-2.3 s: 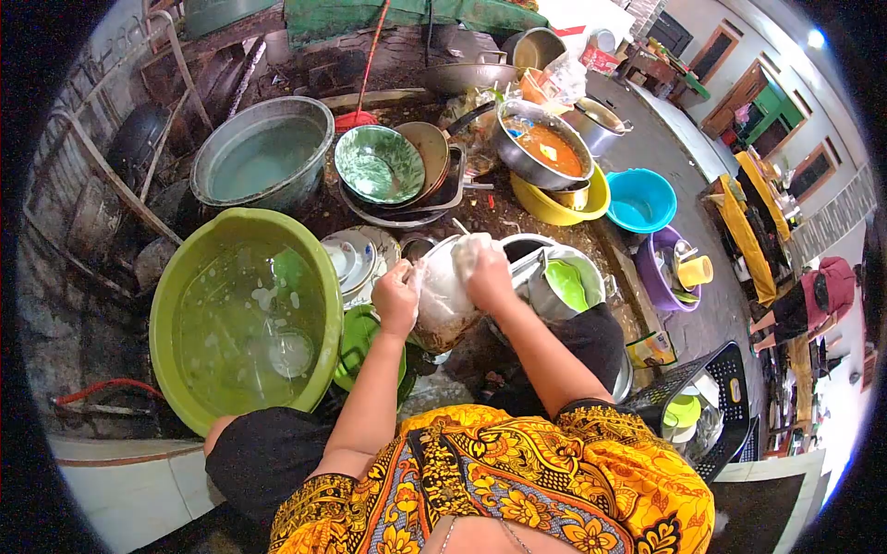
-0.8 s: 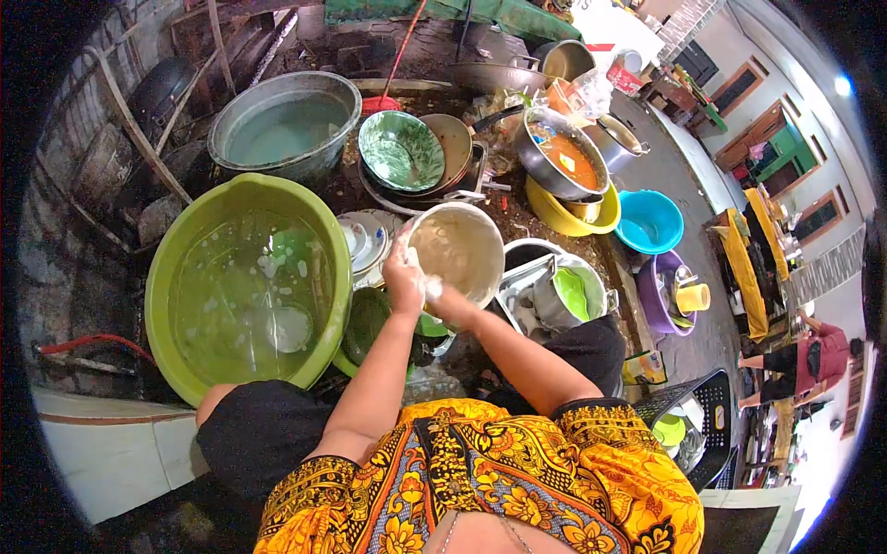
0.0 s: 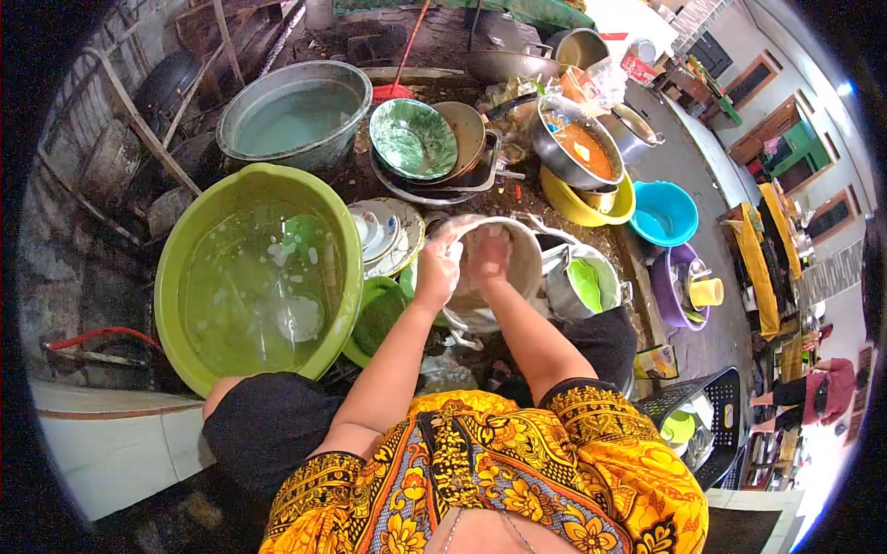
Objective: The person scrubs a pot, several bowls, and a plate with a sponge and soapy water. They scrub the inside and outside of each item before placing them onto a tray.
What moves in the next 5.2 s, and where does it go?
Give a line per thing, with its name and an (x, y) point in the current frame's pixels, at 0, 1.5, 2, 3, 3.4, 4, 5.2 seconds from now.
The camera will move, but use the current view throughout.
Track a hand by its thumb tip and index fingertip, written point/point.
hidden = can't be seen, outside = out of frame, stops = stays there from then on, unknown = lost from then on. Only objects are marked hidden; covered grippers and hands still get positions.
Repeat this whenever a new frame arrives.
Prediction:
metal pot with handles: (491, 270) (482, 264) (623, 256) (587, 268) stops
soapy yellow sponge: (489, 247) (446, 284) (382, 229) (421, 170) (404, 162) hidden (459, 196)
green marbled bowl: (413, 140) (413, 140) (413, 140) (403, 134) (403, 137) (401, 169) (432, 209)
left hand: (462, 245)/(470, 225) (448, 261)/(443, 236) (383, 224)/(379, 212) (358, 255)/(340, 224) (358, 251)/(338, 220) (323, 239)/(315, 229) (355, 197)/(377, 195)
right hand: (464, 252)/(480, 232) (456, 309)/(453, 296) (602, 267)/(605, 249) (412, 182)/(427, 167) (403, 171)/(400, 164) (424, 206)/(419, 204) (448, 195)/(453, 190)

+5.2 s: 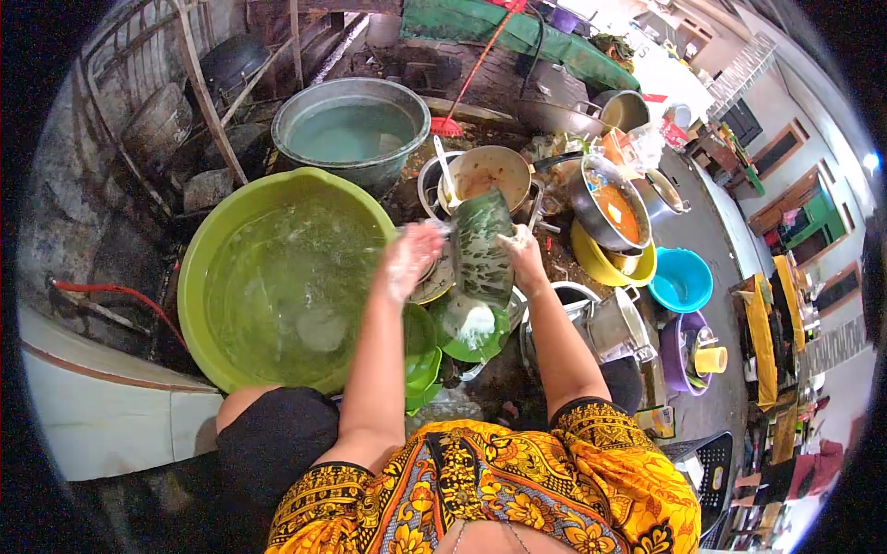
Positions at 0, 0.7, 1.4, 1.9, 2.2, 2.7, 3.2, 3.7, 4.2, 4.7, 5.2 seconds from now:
soapy yellow sponge: (507, 241) (483, 291) (464, 330) (438, 336) (459, 281) (436, 275) (487, 267) (471, 339) (453, 345) (476, 320) (469, 326)
green marbled bowl: (482, 249) (485, 295) (473, 302) (471, 300) (471, 300) (473, 299) (470, 300) (466, 294) (472, 284) stops
left hand: (416, 224)/(435, 226) (441, 294)/(437, 267) (431, 298)/(428, 281) (430, 299)/(426, 283) (429, 301)/(425, 284) (429, 306)/(426, 283) (429, 309)/(427, 283) (429, 302)/(427, 276) (427, 297)/(432, 265) (426, 292)/(421, 270) (421, 293)/(415, 277)
right hand: (498, 239)/(502, 235) (438, 335)/(446, 322) (463, 337)/(469, 334) (443, 347)/(440, 337) (461, 290)/(461, 285) (430, 288)/(435, 272) (478, 269)/(491, 265) (471, 347)/(467, 337) (455, 347)/(460, 341) (475, 340)/(476, 332) (473, 339)/(472, 331)

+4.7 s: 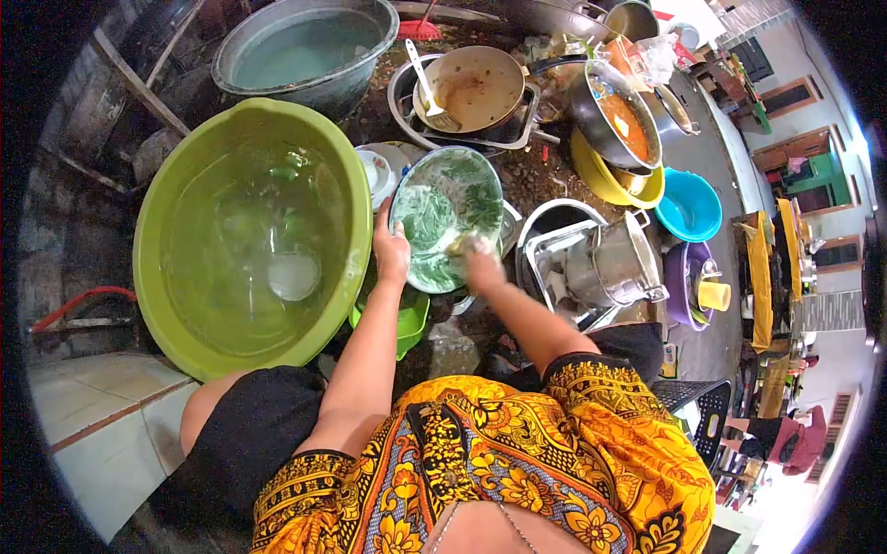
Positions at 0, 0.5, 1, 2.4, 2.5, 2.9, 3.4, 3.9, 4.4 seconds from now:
soapy yellow sponge: (464, 247) (456, 255) (459, 262) (465, 255) (476, 238) (462, 260) (479, 185) (415, 257) (409, 167)
left hand: (401, 223)/(392, 198) (395, 224)/(386, 206) (399, 225)/(391, 207) (404, 222)/(409, 185) (406, 222)/(413, 186) (410, 221)/(419, 187) (403, 218)/(414, 182) (401, 211)/(396, 186) (392, 224)/(390, 188)
right hand: (464, 270)/(465, 260) (461, 270)/(460, 259) (455, 267)/(459, 256) (467, 261)/(463, 258) (477, 253)/(475, 247) (459, 271)/(459, 266) (482, 197)/(471, 184) (406, 265)/(405, 252) (407, 187)/(418, 167)

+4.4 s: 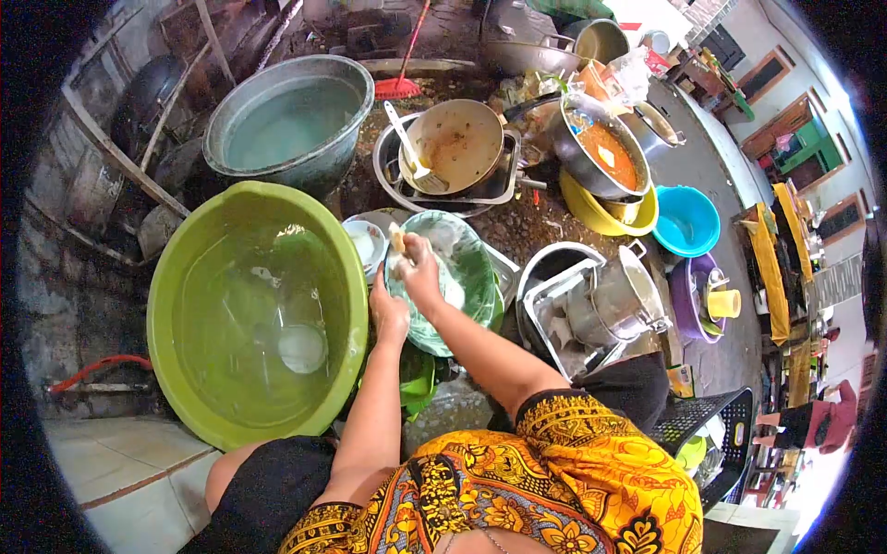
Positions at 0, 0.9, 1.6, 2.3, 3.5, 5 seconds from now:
soapy yellow sponge: (398, 241) (453, 288) (436, 326) (479, 279) (492, 207) (549, 255)
green marbled bowl: (443, 280) (444, 291) (444, 281) (468, 290) (461, 280) (467, 268)
left hand: (390, 298)/(383, 263) (402, 286)/(391, 264) (403, 292)/(385, 272) (430, 267)/(423, 280) (397, 259)/(406, 262) (386, 274)/(409, 266)
right hand: (398, 261)/(406, 240) (444, 301)/(449, 292) (446, 348)/(448, 329) (465, 293)/(480, 264) (493, 220)/(489, 214) (543, 256)/(536, 252)

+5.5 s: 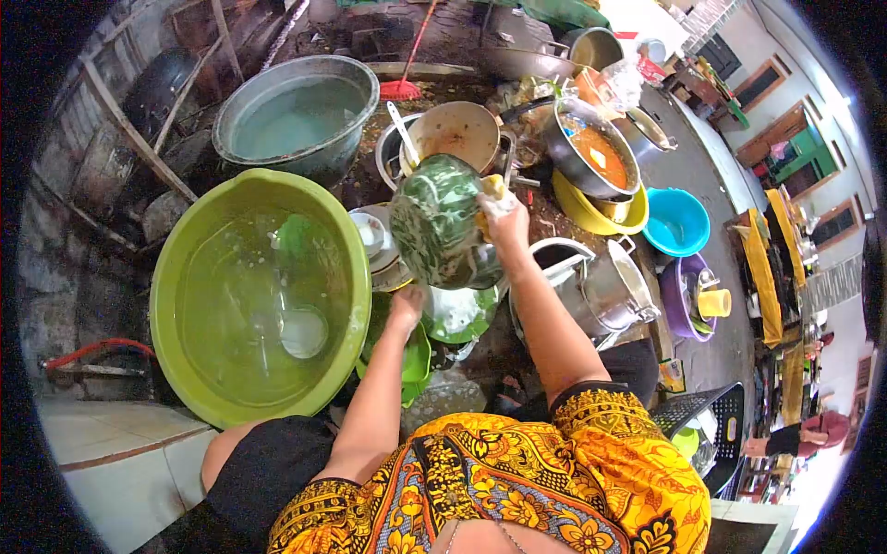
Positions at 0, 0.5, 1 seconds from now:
soapy yellow sponge: (493, 191) (378, 178) (422, 177)
green marbled bowl: (443, 222) (350, 185) (357, 187)
left hand: (420, 289)/(420, 293) (390, 259)/(385, 247) (383, 253)/(370, 238)
right hand: (481, 198)/(486, 190) (376, 183)/(376, 168) (417, 190)/(424, 186)

